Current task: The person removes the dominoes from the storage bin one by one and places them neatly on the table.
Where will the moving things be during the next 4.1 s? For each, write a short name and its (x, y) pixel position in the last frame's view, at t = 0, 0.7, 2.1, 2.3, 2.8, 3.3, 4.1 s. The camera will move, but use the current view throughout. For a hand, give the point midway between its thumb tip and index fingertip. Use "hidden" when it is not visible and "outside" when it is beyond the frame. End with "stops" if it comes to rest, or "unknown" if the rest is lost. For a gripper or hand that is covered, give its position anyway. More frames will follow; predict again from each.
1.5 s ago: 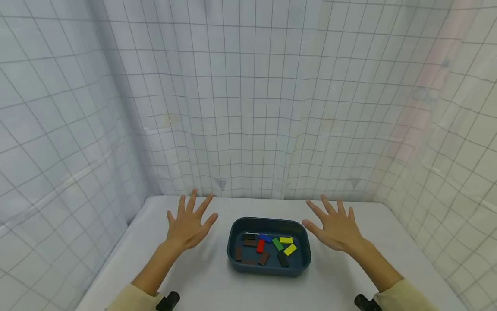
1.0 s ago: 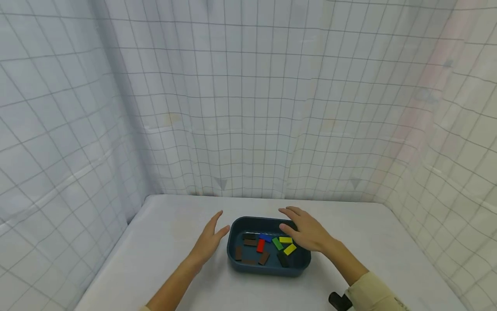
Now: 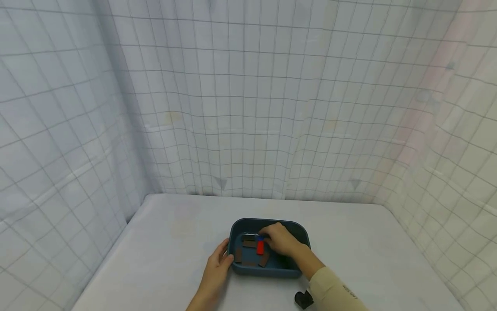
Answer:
blue domino: (261, 238) (262, 231) (321, 230) (324, 236) stops
right hand: (252, 238) (253, 230) (312, 228) (315, 234) (316, 235) (316, 225) (300, 217)

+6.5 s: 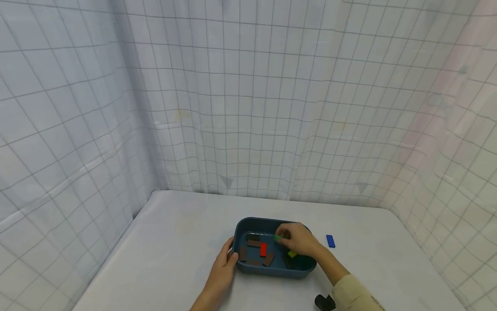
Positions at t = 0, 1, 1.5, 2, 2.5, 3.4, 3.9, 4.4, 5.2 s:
green domino: (278, 238) (305, 220) (335, 229) (342, 237) (341, 242) stops
right hand: (269, 239) (295, 216) (323, 225) (331, 232) (332, 237) (330, 232) (318, 225) (296, 225) (273, 253)

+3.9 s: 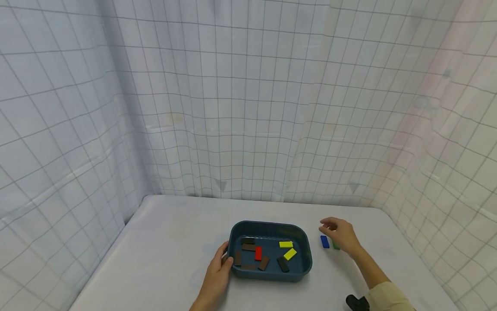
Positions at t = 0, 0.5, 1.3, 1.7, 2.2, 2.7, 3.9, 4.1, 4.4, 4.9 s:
black domino: (283, 264) (283, 264) (283, 264) (282, 263) (282, 263) (281, 261) (300, 230) (306, 232) (318, 232) (340, 237)
right hand: (312, 225) (290, 227) (268, 256) (270, 261) (270, 261) (271, 259) (289, 227) (295, 228) (308, 227) (330, 230)

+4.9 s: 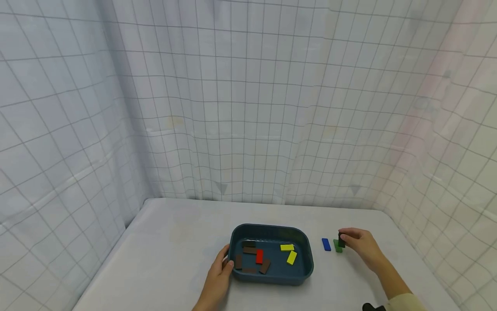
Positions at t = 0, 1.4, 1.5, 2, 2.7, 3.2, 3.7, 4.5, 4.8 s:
black domino: (342, 239) (347, 246) stops
right hand: (332, 233) (336, 240) (337, 238) (336, 234) (316, 229) (295, 228) (278, 238) (278, 259) (277, 259)

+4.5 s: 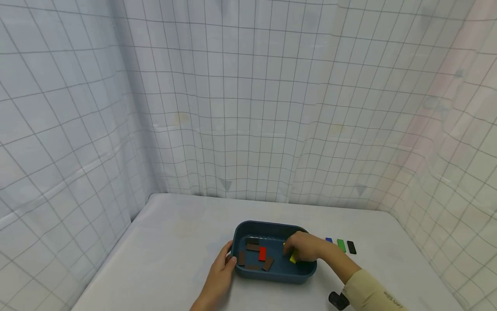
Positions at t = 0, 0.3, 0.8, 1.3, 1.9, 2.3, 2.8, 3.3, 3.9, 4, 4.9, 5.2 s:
yellow domino: (294, 258) (291, 257) (285, 251) (286, 238) (297, 231) (311, 230) (342, 236) (360, 243) (364, 247) stops
right hand: (281, 256) (280, 256) (274, 251) (276, 236) (285, 225) (301, 224) (330, 228) (348, 236) (353, 240) (353, 241) (350, 238) (338, 233)

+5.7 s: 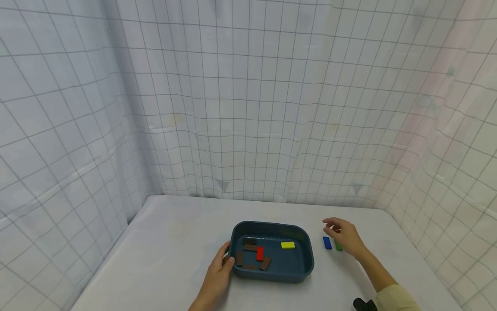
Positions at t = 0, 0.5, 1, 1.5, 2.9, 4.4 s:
yellow domino: (288, 245) (288, 245) (288, 245) (284, 246) (292, 229) (334, 264)
right hand: (315, 225) (289, 225) (271, 235) (272, 242) (282, 224) (321, 257)

